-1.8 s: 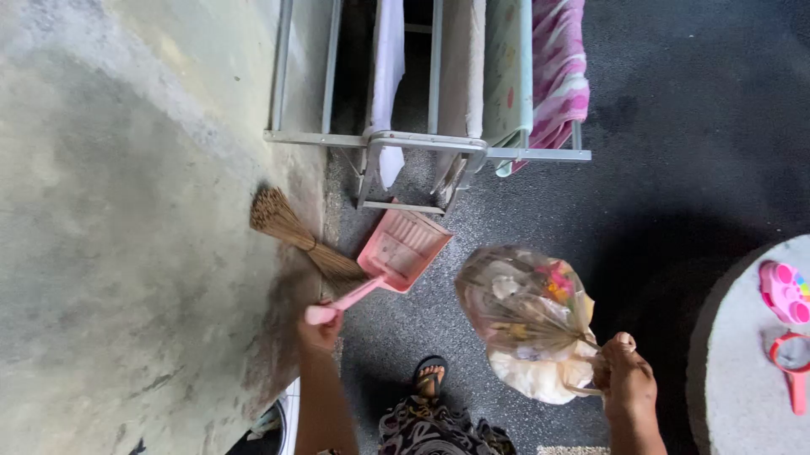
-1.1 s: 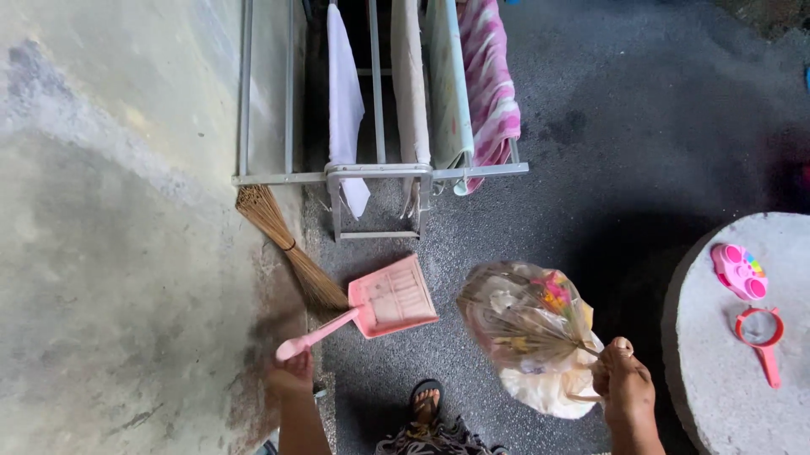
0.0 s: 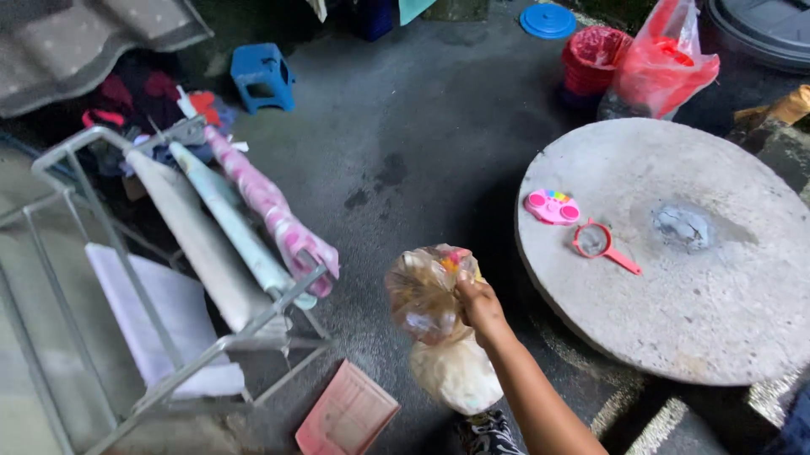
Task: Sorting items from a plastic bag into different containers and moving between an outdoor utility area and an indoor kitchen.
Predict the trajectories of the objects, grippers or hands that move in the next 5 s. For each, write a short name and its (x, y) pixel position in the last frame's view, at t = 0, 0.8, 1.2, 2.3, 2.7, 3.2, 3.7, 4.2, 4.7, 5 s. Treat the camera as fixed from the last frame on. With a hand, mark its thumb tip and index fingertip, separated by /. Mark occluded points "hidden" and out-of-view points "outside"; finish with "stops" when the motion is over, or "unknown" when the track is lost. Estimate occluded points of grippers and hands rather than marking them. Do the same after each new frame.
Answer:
clear bag of colourful mixed trash: (429, 292) (472, 57) (481, 25) outside outside (622, 34) (598, 73) (617, 50) outside outside
small bag of white trash: (456, 372) (487, 118) (495, 69) (600, 9) (617, 25) (626, 49) (597, 97) (590, 95) stops
left hand: (320, 421)/(315, 400) (467, 87)/(469, 53) (485, 29)/(493, 3) outside outside (595, 35)/(600, 40) (584, 38)/(588, 44) (587, 38)/(592, 42) outside outside
right hand: (461, 273)/(461, 297) (484, 42)/(490, 62) outside/(512, 17) outside outside/(599, 11) (623, 20)/(608, 31) (599, 74)/(585, 82) (615, 42)/(603, 49) outside/(636, 2) outside

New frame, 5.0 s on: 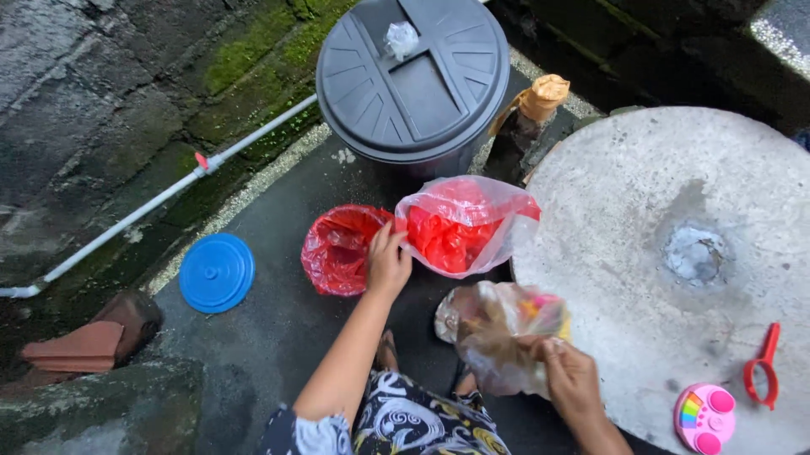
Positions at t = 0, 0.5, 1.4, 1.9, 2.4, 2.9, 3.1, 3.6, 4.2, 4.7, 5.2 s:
clear bag of colourful mixed trash: (509, 336) (484, 236) (419, 168) (450, 180) (454, 210) (445, 208) (439, 197) (444, 211) (449, 201) (457, 189) (458, 224)
large translucent bag with red handles: (464, 227) (468, 221) (443, 229) (452, 220) (442, 211) (441, 205) (440, 208) (439, 221) (445, 206) (452, 208) (446, 203)
left hand: (404, 251)/(406, 234) (425, 212)/(427, 187) (386, 202)/(385, 182) (410, 195)/(413, 191) (403, 201)/(409, 201) (398, 194)/(403, 197) (389, 191)/(395, 190) (391, 231)/(391, 240) (371, 209)/(373, 223) (398, 209)/(401, 221) (403, 236)/(398, 246)
right hand: (544, 342)/(534, 364) (557, 258)/(535, 280) (448, 172)/(433, 191) (423, 212)/(443, 178) (435, 225)/(441, 205) (438, 211)/(448, 199) (460, 190)/(472, 183) (490, 197)/(494, 199) (522, 196)/(520, 202) (428, 209)/(446, 179) (429, 236)/(428, 216)

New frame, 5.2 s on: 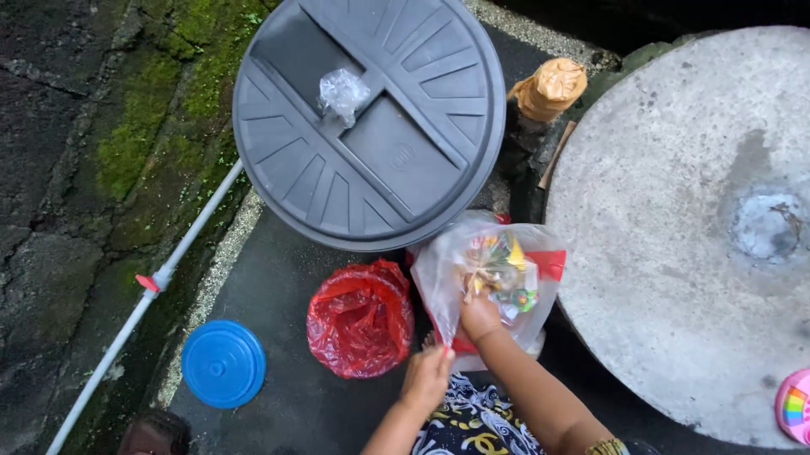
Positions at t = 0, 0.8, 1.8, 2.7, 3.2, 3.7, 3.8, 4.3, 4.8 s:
small bag of white trash: (511, 353) (511, 353) (511, 353) (521, 338) (564, 410) outside outside outside (566, 378)
large translucent bag with red handles: (486, 286) (490, 298) (512, 317) (498, 316) (498, 316) (498, 316) (498, 316) (498, 316) (463, 310)
left hand: (450, 353)/(447, 366) (440, 349)/(442, 358) (494, 406)/(497, 408) (475, 426)/(488, 413) outside/(541, 443) outside/(669, 446) outside outside (468, 386)/(440, 362)
right hand: (464, 301)/(455, 276) (474, 303)/(466, 276) (609, 287)/(610, 280) (506, 369)/(505, 368) (576, 421)/(564, 427) outside outside outside (647, 380)/(663, 352)

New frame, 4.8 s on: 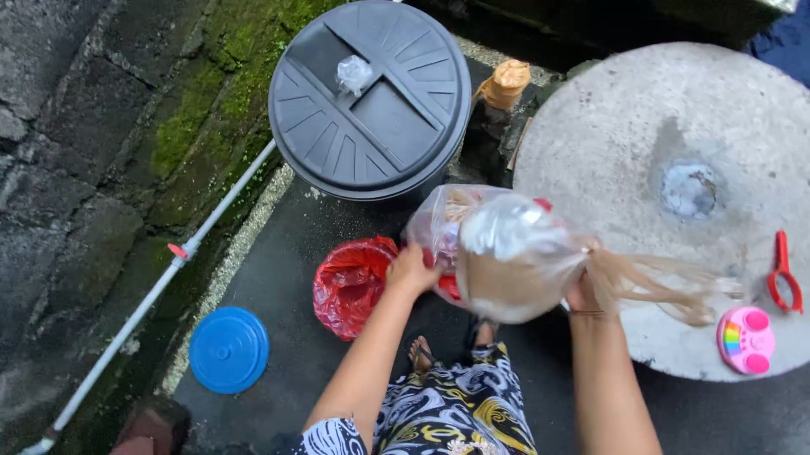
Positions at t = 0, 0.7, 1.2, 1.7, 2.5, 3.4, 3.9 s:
small bag of white trash: (516, 258) (472, 207) (466, 225) (459, 227) (481, 244) (483, 208) (494, 199)
large translucent bag with red handles: (443, 238) (467, 233) (469, 237) (462, 242) (471, 250) (478, 229) (484, 226)
left hand: (443, 266)/(423, 258) (419, 254)/(424, 261) (446, 271)/(432, 260) (433, 284)/(435, 290) (437, 289)/(443, 304) (433, 258)/(439, 270) (434, 264)/(441, 277)
right hand: (575, 254)/(584, 233) (505, 196)/(501, 200) (461, 249)/(451, 241) (433, 243)/(428, 242) (519, 214)/(532, 215) (538, 188)/(538, 185) (508, 249)/(498, 219)

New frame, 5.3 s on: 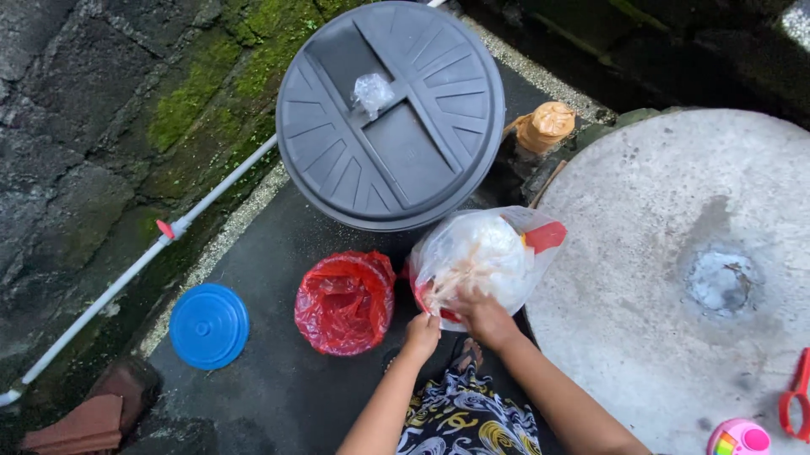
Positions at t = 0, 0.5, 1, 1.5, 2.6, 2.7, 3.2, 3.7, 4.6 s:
small bag of white trash: (478, 260) (468, 258) (463, 269) (473, 284) (479, 275) (482, 274) (487, 269) (471, 290) (506, 287)
large translucent bag with red handles: (478, 265) (474, 264) (465, 275) (468, 294) (478, 280) (479, 279) (486, 269) (469, 297) (501, 293)
left hand: (436, 316)/(439, 330) (427, 309)/(433, 321) (428, 313)/(408, 277) (420, 272)/(426, 264) (430, 274)/(427, 281) (438, 275)/(431, 284) (452, 286)/(435, 278) (433, 303)/(434, 304) (461, 309)/(442, 279)
right hand: (455, 318)/(445, 308) (490, 271)/(489, 264) (517, 268)/(517, 276) (519, 324)/(518, 329) (544, 268)/(536, 279) (542, 271)/(539, 284) (538, 284)/(549, 287) (524, 368)/(523, 376) (553, 317)/(602, 305)

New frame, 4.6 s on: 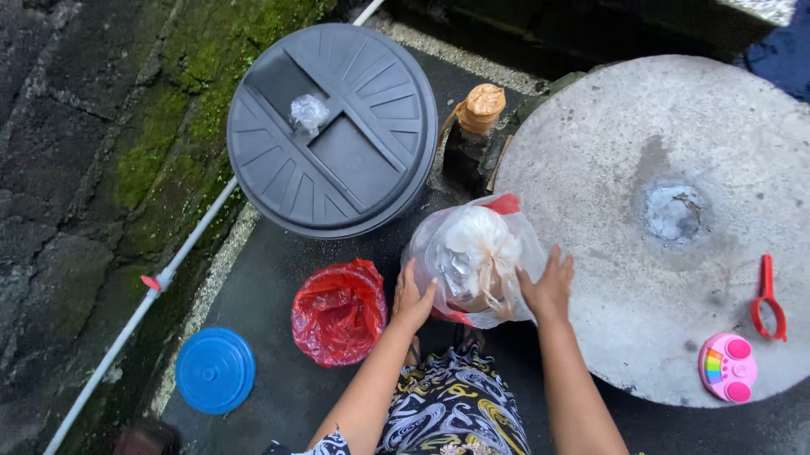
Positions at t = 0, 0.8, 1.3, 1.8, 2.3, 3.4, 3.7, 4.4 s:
large translucent bag with red handles: (473, 262) (477, 278) (477, 278) (477, 278) hidden hidden hidden hidden
left hand: (433, 280)/(413, 259) (460, 266)/(481, 242) (593, 325)/(582, 280) outside outside outside outside outside
right hand: (516, 269)/(557, 249) (453, 311)/(460, 272) outside/(646, 375) outside outside outside outside outside

